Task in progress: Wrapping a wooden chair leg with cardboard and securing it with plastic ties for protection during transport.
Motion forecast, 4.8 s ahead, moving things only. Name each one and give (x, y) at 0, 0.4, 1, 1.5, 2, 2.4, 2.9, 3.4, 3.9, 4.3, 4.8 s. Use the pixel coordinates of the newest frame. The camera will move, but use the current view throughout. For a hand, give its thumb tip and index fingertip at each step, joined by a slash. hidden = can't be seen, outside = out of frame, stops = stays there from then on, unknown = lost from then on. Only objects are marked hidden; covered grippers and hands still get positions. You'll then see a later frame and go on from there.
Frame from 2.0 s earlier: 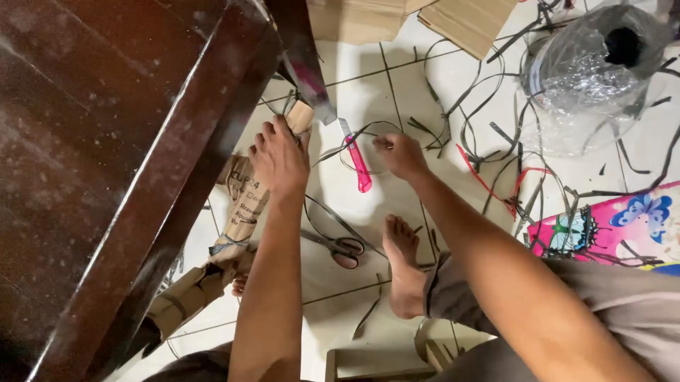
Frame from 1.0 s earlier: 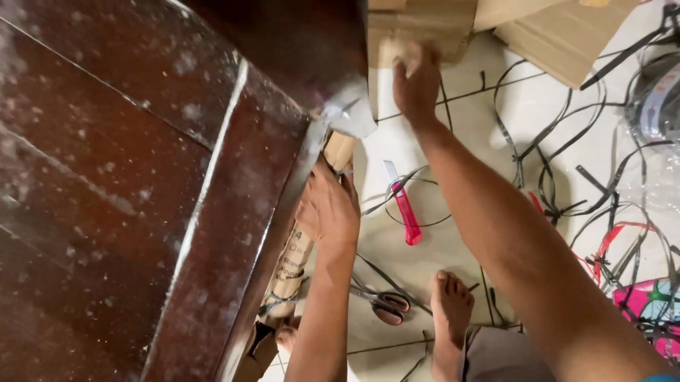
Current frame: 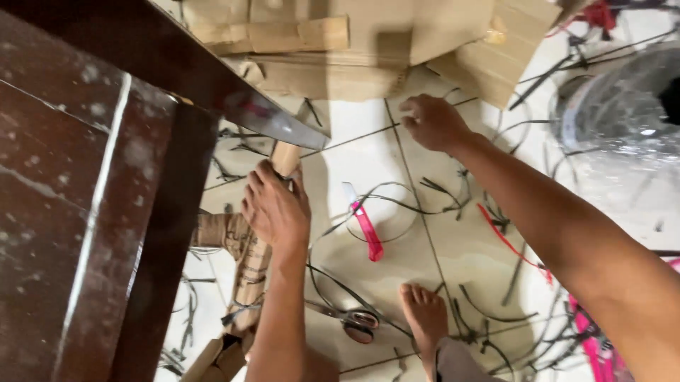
cardboard piece with blue logo: (282, 35) (282, 35) (282, 35) (316, 87) (399, 205) (371, 367) outside outside outside outside outside
large flattened cardboard sheet: (356, 53) (348, 55) (378, 66) (399, 76) stops
left hand: (298, 174)/(270, 170) (299, 178)/(268, 171) (294, 174)/(265, 171) (297, 178)/(267, 173) (421, 245)/(374, 208) (384, 266)/(361, 241) (339, 284)/(335, 277) (332, 281)/(321, 282) (267, 291)/(273, 291) (274, 287)/(265, 277) (207, 324)/(211, 347)
right hand: (408, 121)/(405, 112) (388, 87)/(397, 87) (440, 118)/(443, 126) (372, 95)/(376, 95) (431, 267)/(439, 250) (423, 284)/(436, 273) (377, 275)/(383, 263) (381, 268)/(390, 253) (362, 317)/(355, 289) (375, 286)/(377, 265) (372, 274)/(377, 255)

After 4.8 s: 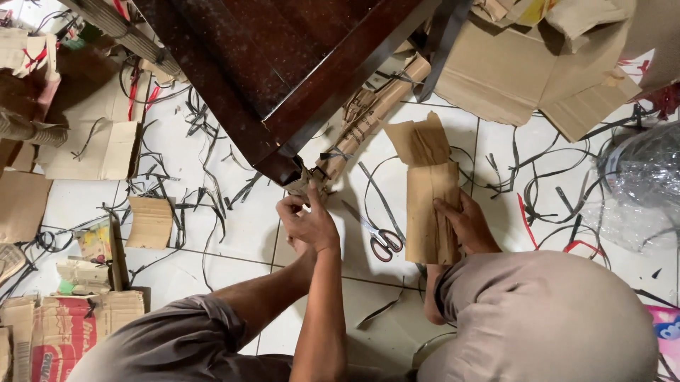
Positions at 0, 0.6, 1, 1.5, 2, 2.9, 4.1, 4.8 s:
dark wooden chair: (287, 53) (294, 60) (306, 65) (313, 68) (385, 60) stops
cardboard piece with blue logo: (428, 191) (432, 143) (402, 143) (292, 156) (327, 166) (330, 172) (318, 174) (318, 171)
left hand: (310, 182)/(304, 202) (325, 166)/(297, 165) (348, 180)/(320, 180) (359, 221)/(345, 175) (344, 166)/(339, 172) (356, 172)/(368, 177) (296, 200)/(282, 201) (259, 180)/(262, 193)
right hand: (436, 199)/(438, 195) (445, 172)/(443, 164) (413, 142)/(410, 124) (403, 153)/(412, 158) (398, 190)/(393, 178) (379, 230)/(390, 198) (377, 176)/(383, 182) (387, 183)/(399, 188)

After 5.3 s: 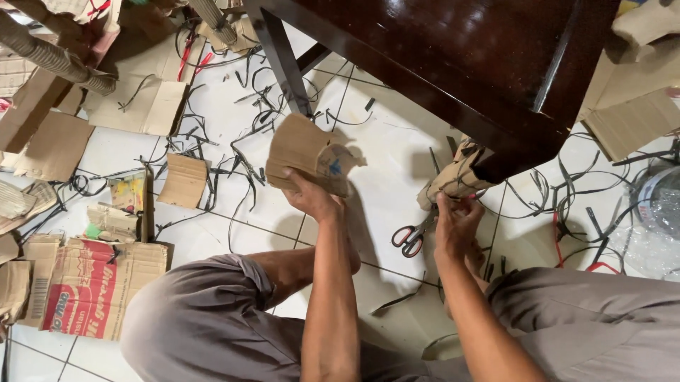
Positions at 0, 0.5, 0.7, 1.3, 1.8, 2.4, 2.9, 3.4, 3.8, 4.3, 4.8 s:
dark wooden chair: (457, 58) (464, 61) (462, 60) (459, 57) (408, 58) (390, 62) (390, 62) (394, 54) (398, 62) (392, 53) (371, 22)
cardboard piece with blue logo: (313, 157) (350, 154) (358, 184) (383, 147) (410, 198) (397, 212) (368, 220) (334, 214) (331, 221) (328, 216) (306, 220)
left hand: (285, 149)/(287, 161) (314, 137)/(330, 141) (325, 132)/(352, 138) (364, 59)/(361, 43) (377, 133)/(393, 127) (347, 151)/(355, 141) (306, 168)/(309, 159) (261, 174)/(260, 167) (277, 168)/(265, 162) (272, 164)/(252, 163) (245, 160)/(216, 156)
right hand: (434, 186)/(458, 190) (431, 185)/(473, 183) (436, 189)/(472, 183) (438, 187)/(461, 176) (466, 198)/(469, 174) (463, 202)/(471, 207) (459, 210)/(454, 211) (438, 188)/(472, 184) (435, 194)/(467, 194) (441, 195)/(469, 196) (462, 197)/(504, 189)

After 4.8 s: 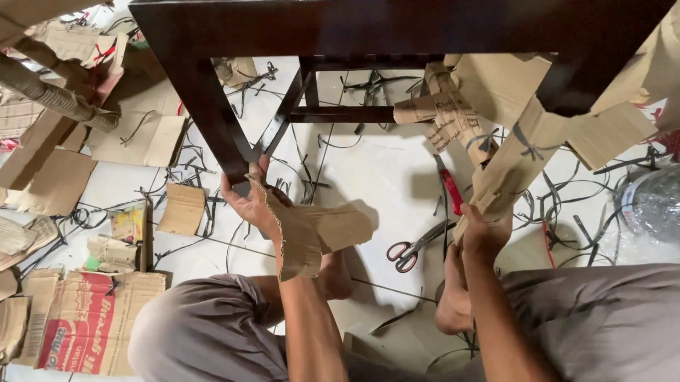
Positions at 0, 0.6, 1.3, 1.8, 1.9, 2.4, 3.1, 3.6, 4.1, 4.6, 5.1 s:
dark wooden chair: (372, 42) (374, 50) (329, 116) (325, 113) (322, 112) (259, 126) (335, 110) (373, 37) (371, 20) (362, 18) (363, 19)
cardboard piece with blue logo: (313, 228) (312, 228) (299, 228) (294, 229) (291, 230) (288, 234) (285, 235) (293, 240) (327, 157) (361, 119) (354, 130)
left hand: (255, 172)/(226, 169) (241, 168)/(212, 177) (232, 157)/(205, 159) (225, 161)/(196, 162) (226, 161)/(199, 160) (222, 167)/(194, 164) (218, 174)/(184, 177) (225, 186)/(194, 185) (221, 174)/(194, 178) stops
right hand: (460, 202)/(498, 192) (465, 208)/(501, 192) (471, 208)/(511, 193) (482, 216)/(514, 203) (478, 216)/(507, 208) (386, 239)/(416, 203) (298, 276)/(296, 218) (304, 270)/(300, 224) (360, 190)/(364, 160) (364, 109)/(344, 78) (365, 106)/(351, 95)

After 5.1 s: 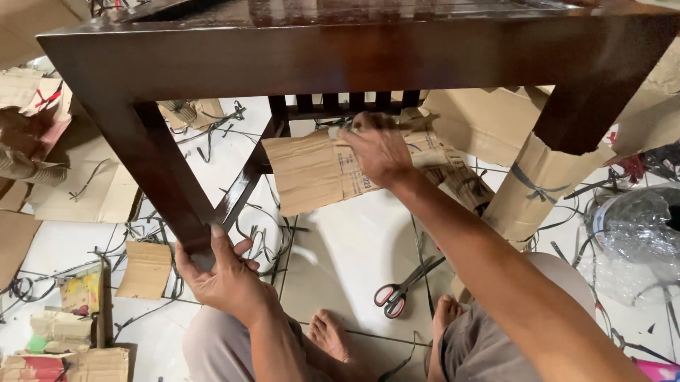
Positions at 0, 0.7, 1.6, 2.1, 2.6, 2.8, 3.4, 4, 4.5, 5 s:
dark wooden chair: (351, 58) (350, 62) (364, 60) (368, 67) stops
cardboard piece with blue logo: (345, 166) (354, 169) (359, 172) (364, 173) (361, 176) (366, 177) (362, 168) (355, 169) stops
left hand: (213, 230)/(178, 237) (213, 228)/(181, 234) (236, 237)/(204, 254) (250, 259)/(219, 280) (313, 260)/(296, 255) (372, 216)/(371, 196) (345, 208)/(331, 143) (331, 191)/(320, 171) (319, 180)/(319, 175) (319, 168)/(319, 166)
right hand: (356, 141)/(341, 130) (333, 179)/(337, 145) (335, 181)/(358, 154) (338, 185)/(361, 157) (338, 186)/(361, 160) (344, 188)/(361, 163) (338, 186)/(354, 157) (342, 189)/(337, 155) (382, 169)/(382, 154) (382, 172)/(386, 157)

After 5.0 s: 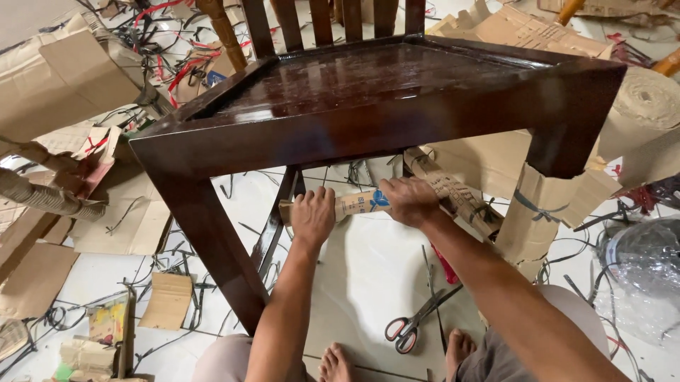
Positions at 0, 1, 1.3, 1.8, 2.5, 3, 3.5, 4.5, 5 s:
cardboard piece with blue logo: (359, 203) (358, 205) (357, 205) (356, 202) (354, 201) (356, 197) (349, 194) stops
long black plastic tie: (446, 295) (446, 295) (446, 295) (446, 295) (446, 295) (446, 295) (446, 295) (379, 262) (399, 257)
left hand: (326, 202)/(325, 200) (326, 204)/(326, 205) (326, 202)/(327, 204) (327, 197)/(327, 202) (327, 193)/(326, 199) (377, 214)/(379, 179) (370, 203)/(367, 194) stops
right hand: (385, 205)/(389, 191) (399, 205)/(392, 186) (399, 204)/(394, 187) (398, 201)/(392, 185) (397, 196)/(392, 183) (393, 197)/(393, 183) (378, 215)/(383, 191) (381, 260)/(380, 264) (412, 225)/(412, 226)

